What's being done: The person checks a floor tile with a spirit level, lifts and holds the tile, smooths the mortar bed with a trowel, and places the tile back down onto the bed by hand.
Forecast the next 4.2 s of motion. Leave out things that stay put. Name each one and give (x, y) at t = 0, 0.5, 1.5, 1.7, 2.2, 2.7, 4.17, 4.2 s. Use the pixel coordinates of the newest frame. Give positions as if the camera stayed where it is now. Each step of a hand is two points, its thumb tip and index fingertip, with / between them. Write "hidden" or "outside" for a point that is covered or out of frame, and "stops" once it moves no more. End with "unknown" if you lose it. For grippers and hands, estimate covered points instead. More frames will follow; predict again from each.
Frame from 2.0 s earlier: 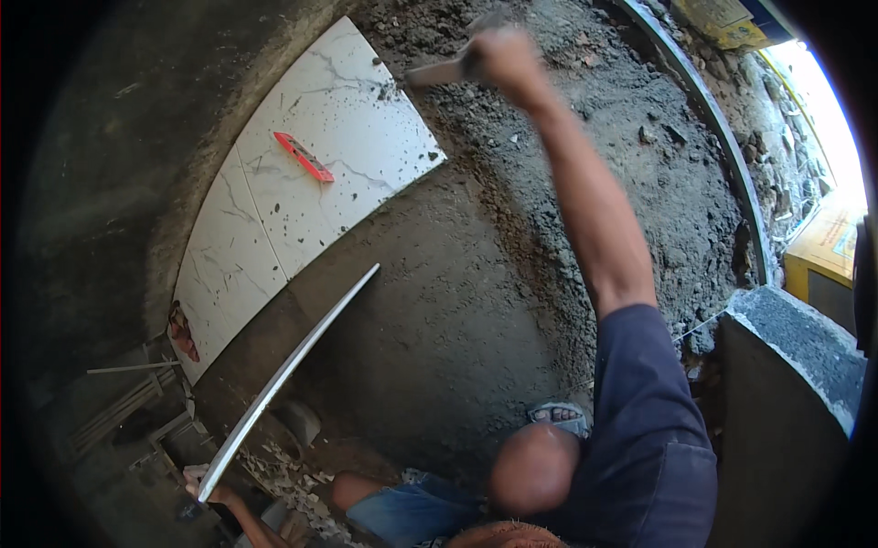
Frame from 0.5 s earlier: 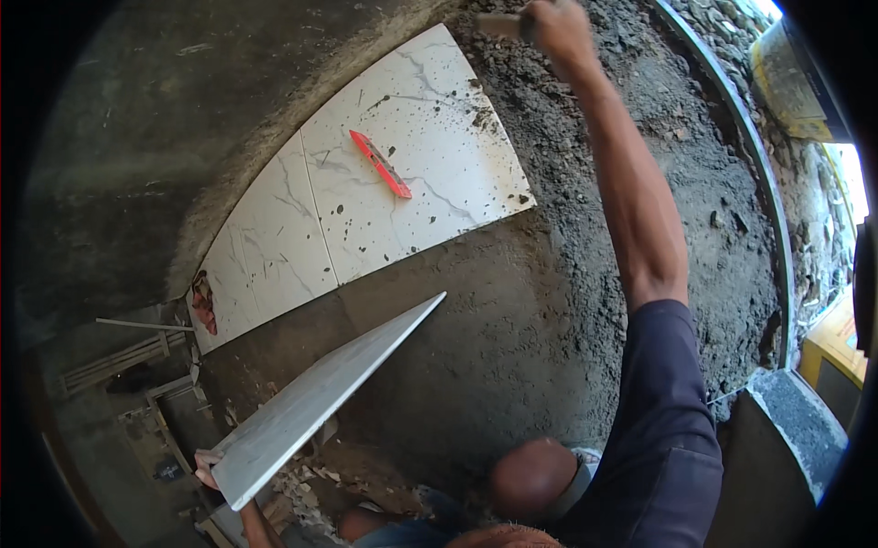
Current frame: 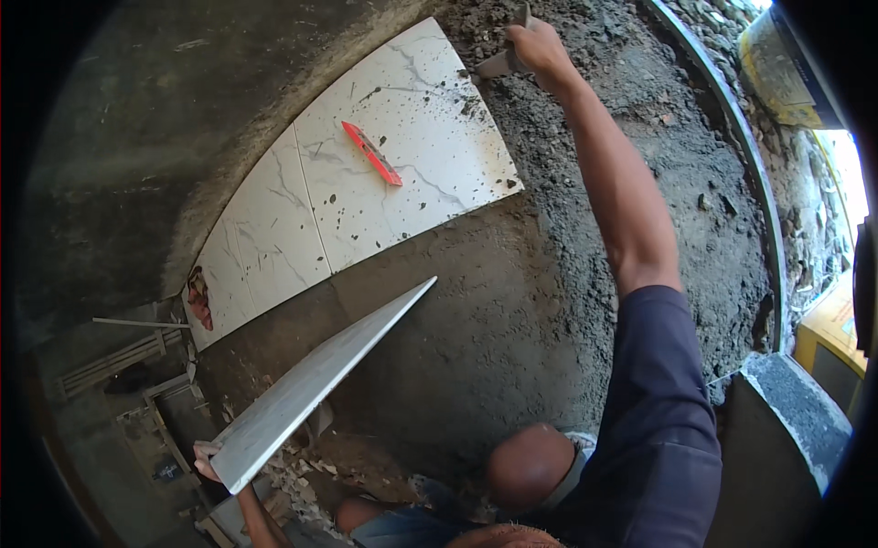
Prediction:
large white marble-pattern floor tile: (309, 384) (305, 382) (307, 364) (305, 368) (306, 354) (303, 357) (289, 352) (281, 356)
hatchet-style hammer with flat handle: (508, 62) (567, 72) (619, 171) (656, 161) (640, 222) (660, 242) (584, 168) (589, 179)
left hand: (198, 462)/(217, 455) (195, 464)/(214, 456) (189, 449)/(204, 442) (188, 451)/(204, 446) (191, 439)/(200, 436) (188, 445)/(198, 431) (179, 438)/(168, 430) (175, 439)/(164, 430)
right hand: (516, 32)/(516, 38) (554, 56)/(549, 53) (598, 110)/(590, 103) (631, 121)/(616, 109) (623, 145)/(614, 130) (642, 170)/(629, 146) (590, 86)/(578, 86) (586, 91)/(574, 91)

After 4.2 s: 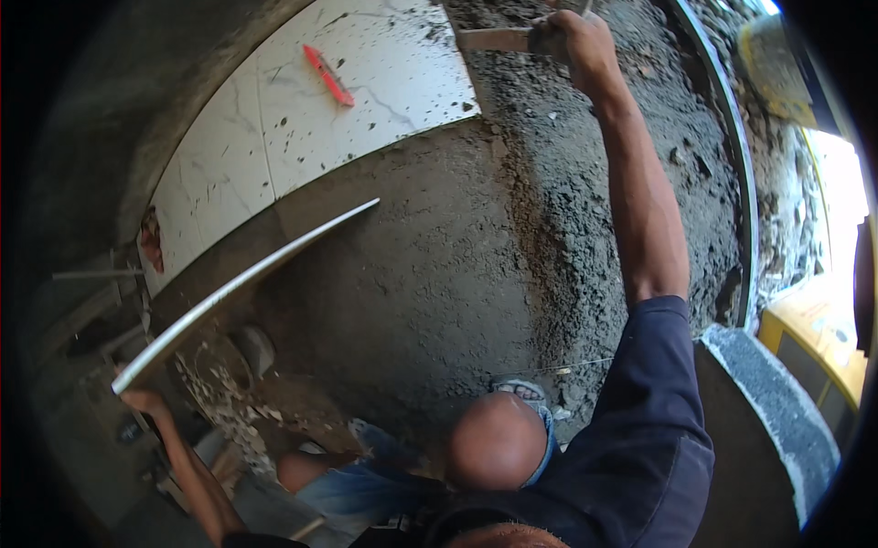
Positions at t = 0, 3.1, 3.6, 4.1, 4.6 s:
large white marble-pattern floor tile: (236, 285) (242, 399) (250, 388) (244, 393) (243, 394)
hatchet-style hammer with flat handle: (521, 40) (475, 271) stops
pointed mortar trowel: hidden (323, 186) (493, 124) (325, 187) (336, 179)
left hand: (130, 375)/(120, 366) (210, 442)/(219, 422) (205, 437)/(217, 418) stops
right hand: (563, 22)/(550, 21) (363, 197)/(346, 180) (571, 151)/(528, 130) (388, 187)/(351, 180) (386, 182)/(362, 172)

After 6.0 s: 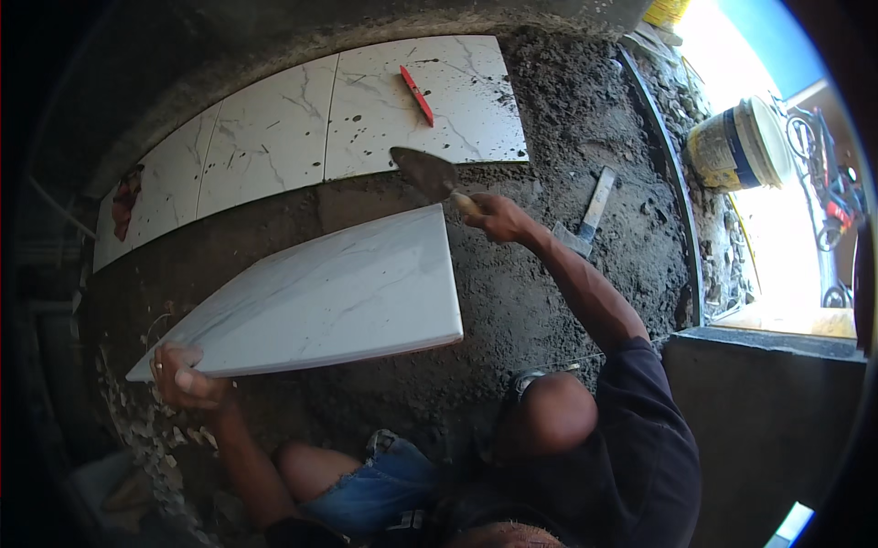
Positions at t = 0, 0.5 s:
pointed mortar trowel: (435, 179) (528, 203)
right hand: (463, 217)/(467, 205) (562, 224)/(565, 229)

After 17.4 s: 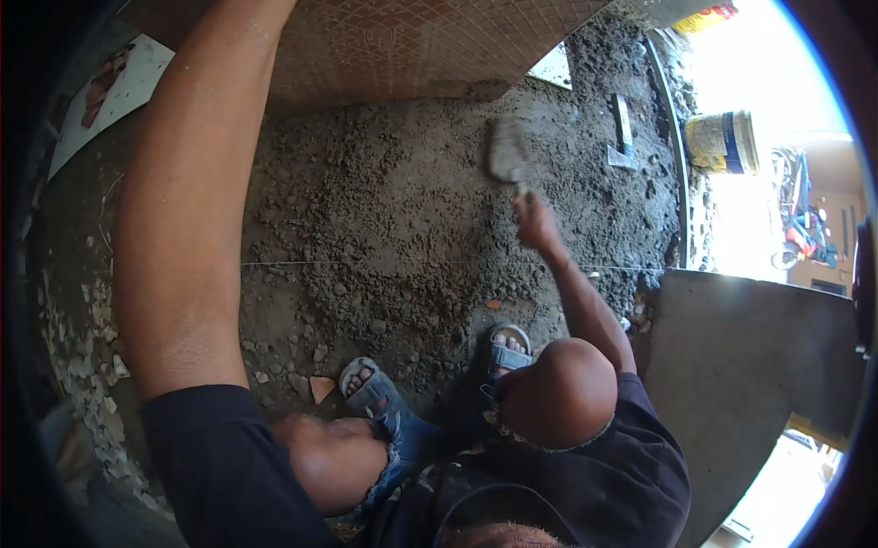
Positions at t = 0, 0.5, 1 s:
pointed mortar trowel: (510, 162) (506, 154) (435, 178)
right hand: (516, 198)/(522, 199) (509, 187)/(513, 184) (473, 195)/(471, 179)

